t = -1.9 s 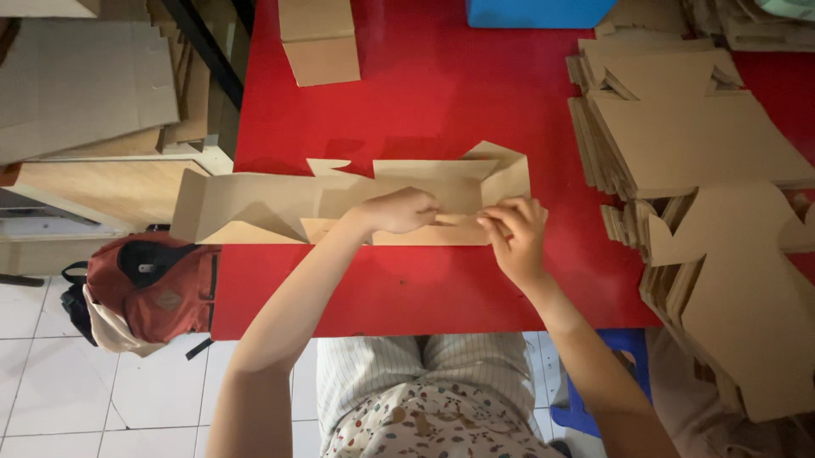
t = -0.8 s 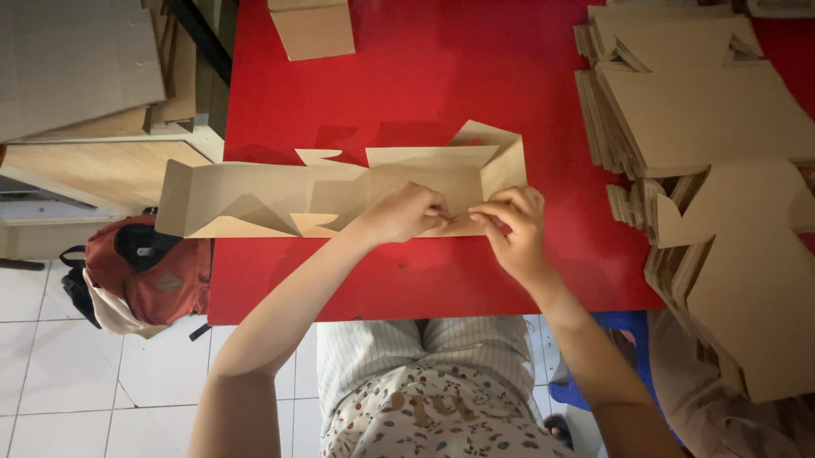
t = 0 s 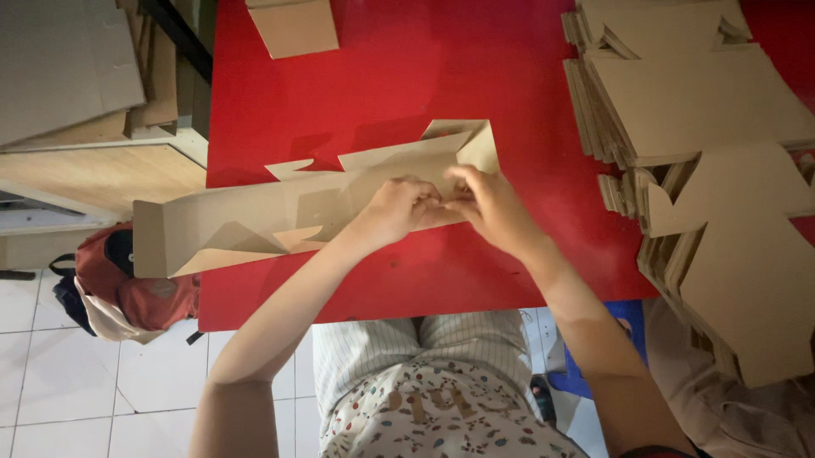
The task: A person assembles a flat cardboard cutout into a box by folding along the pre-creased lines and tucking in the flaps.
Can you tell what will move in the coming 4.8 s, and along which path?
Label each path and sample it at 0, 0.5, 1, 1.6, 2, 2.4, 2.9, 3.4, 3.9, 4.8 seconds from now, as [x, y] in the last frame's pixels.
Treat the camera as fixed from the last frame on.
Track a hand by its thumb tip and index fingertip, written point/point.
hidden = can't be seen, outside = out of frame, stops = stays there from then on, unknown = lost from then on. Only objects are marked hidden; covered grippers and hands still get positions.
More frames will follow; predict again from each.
brown cardboard box being folded: [329, 206] [326, 213] [324, 206] [324, 206] [321, 224] [326, 211] [348, 210] [354, 200] [356, 195] [355, 192]
left hand: [435, 207]/[438, 209] [403, 244]/[403, 218] [378, 238]/[382, 237] [380, 240]/[387, 239] [418, 236]/[424, 236] [419, 249]/[429, 246] [440, 215]/[457, 197] [416, 248]/[422, 250] [436, 235]/[443, 231] [451, 214]/[452, 212]
right hand: [447, 209]/[445, 184] [454, 219]/[455, 212] [454, 227]/[453, 219] [458, 230]/[458, 228] [444, 232]/[444, 209] [477, 257]/[472, 256] [474, 215]/[475, 201] [495, 225]/[483, 229] [474, 223]/[475, 234] [475, 210]/[475, 219]

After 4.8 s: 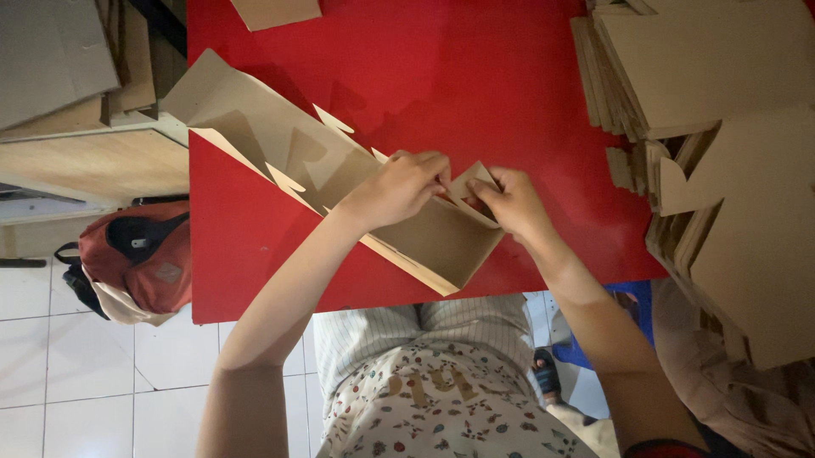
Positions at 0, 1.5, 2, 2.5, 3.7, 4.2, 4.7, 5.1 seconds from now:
left hand: [444, 197]/[445, 194] [441, 216]/[445, 208] [440, 209]/[445, 202] [437, 219]/[458, 201] [454, 219]/[459, 205] [472, 203]/[465, 203] [468, 218]/[460, 212] [470, 219]/[462, 218]
right hand: [470, 191]/[470, 201] [463, 214]/[462, 211] [451, 225]/[483, 234] [456, 241]/[472, 236] [468, 218]/[481, 208] [482, 203]/[491, 203] [469, 209]/[479, 165] [467, 208]/[470, 185]

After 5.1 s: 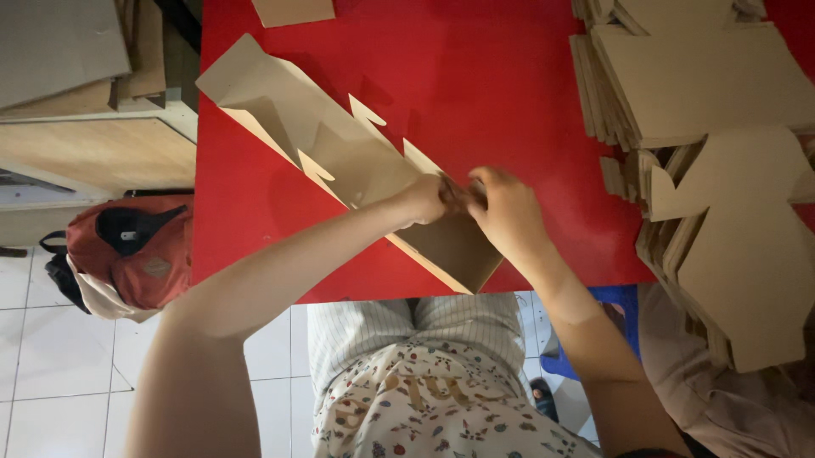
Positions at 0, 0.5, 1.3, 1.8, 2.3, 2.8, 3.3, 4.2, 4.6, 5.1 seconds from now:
brown cardboard box being folded: [359, 165] [363, 162] [381, 150] [386, 170] [364, 145] [367, 124] [364, 127] [376, 126] [386, 124] [418, 130]
left hand: [471, 218]/[462, 218] [480, 199]/[472, 196] [453, 203]/[446, 202] [315, 216]/[304, 187] [397, 202]/[393, 216] [399, 186]/[391, 191] [403, 188]/[397, 192] [414, 193]/[407, 198] [421, 195]/[416, 193] [430, 219]/[429, 206]
right hand: [469, 206]/[473, 184] [476, 188]/[483, 166] [499, 190]/[501, 171] [442, 242]/[446, 191] [449, 217]/[446, 214] [449, 196]/[442, 194] [445, 201]/[440, 194] [441, 201]/[437, 196] [443, 199]/[433, 186] [467, 212]/[467, 200]

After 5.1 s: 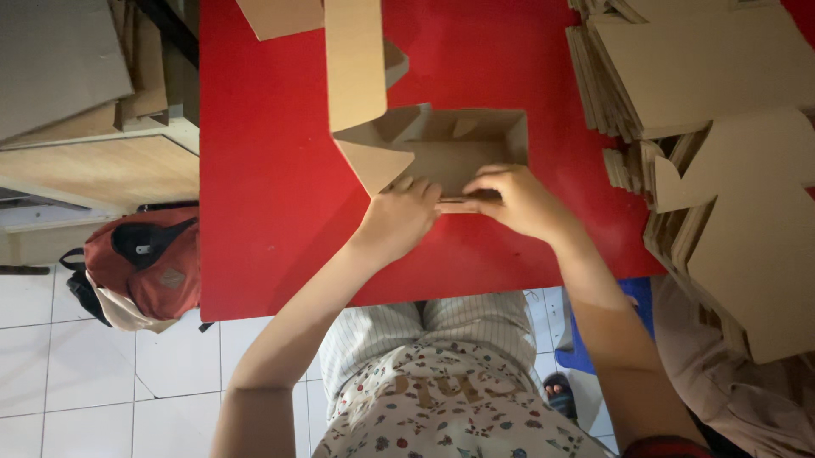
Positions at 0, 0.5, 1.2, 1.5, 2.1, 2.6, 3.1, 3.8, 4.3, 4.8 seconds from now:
brown cardboard box being folded: [414, 134] [391, 149] [356, 136] [367, 117] [376, 137] [384, 156] [388, 166] [389, 157] [388, 159] [388, 152]
left hand: [431, 222]/[429, 208] [400, 202]/[407, 197] [396, 216]/[421, 192] [362, 195]/[399, 190] [381, 202]/[388, 208] [400, 209]/[406, 213] [402, 236]/[402, 239] [409, 220]/[410, 216] [411, 228]/[416, 220] [411, 224]/[417, 212]
right hand: [467, 214]/[466, 202] [475, 192]/[488, 147] [422, 204]/[423, 192] [414, 216]/[414, 210] [410, 207]/[415, 202] [420, 204]/[425, 205] [431, 206]/[435, 203] [422, 237]/[429, 234] [423, 231]/[426, 225] [436, 239]/[430, 214]

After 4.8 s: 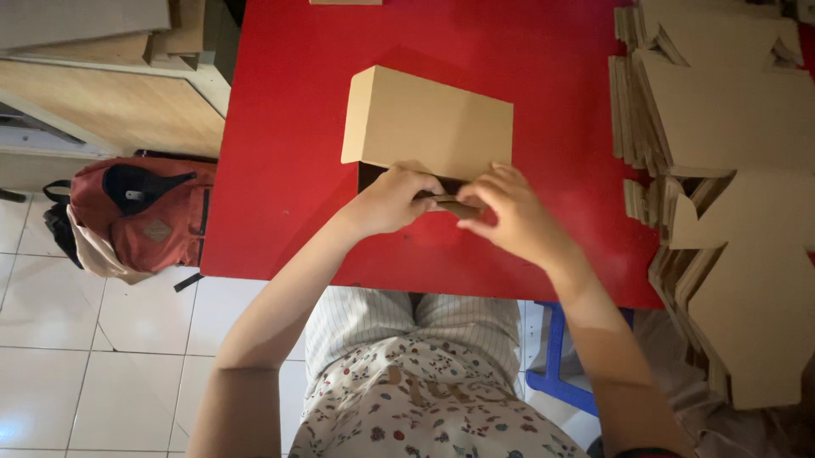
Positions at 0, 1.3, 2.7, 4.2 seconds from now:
brown cardboard box being folded: [430, 137] [436, 148] [472, 175] [491, 156]
left hand: [439, 213]/[445, 202] [377, 104]/[375, 64] [425, 176]/[427, 147] [456, 207]/[442, 133]
right hand: [460, 233]/[460, 206] [485, 200]/[487, 196] [523, 156]/[522, 128] [503, 179]/[529, 134]

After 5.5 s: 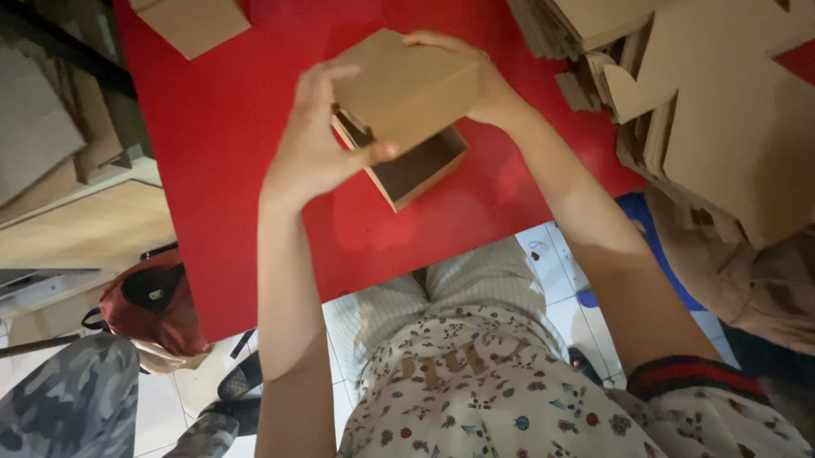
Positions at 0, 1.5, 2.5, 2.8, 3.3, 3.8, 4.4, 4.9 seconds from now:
brown cardboard box being folded: [405, 112] [384, 103] [379, 96] [380, 96] [386, 97] [373, 103] [348, 112] [354, 106]
left hand: [400, 155]/[361, 76] [345, 145]/[323, 100] [353, 141]/[333, 122] [349, 140]/[336, 126] [357, 144]/[322, 120] [358, 148]/[337, 124] [331, 144]/[332, 125] [319, 143]/[308, 121]
right hand: [415, 88]/[413, 23] [397, 65]/[388, 37] [404, 79]/[394, 39] [409, 70]/[396, 39] [418, 70]/[403, 38] [436, 131]/[395, 47] [306, 144]/[289, 85] [312, 124]/[308, 85]

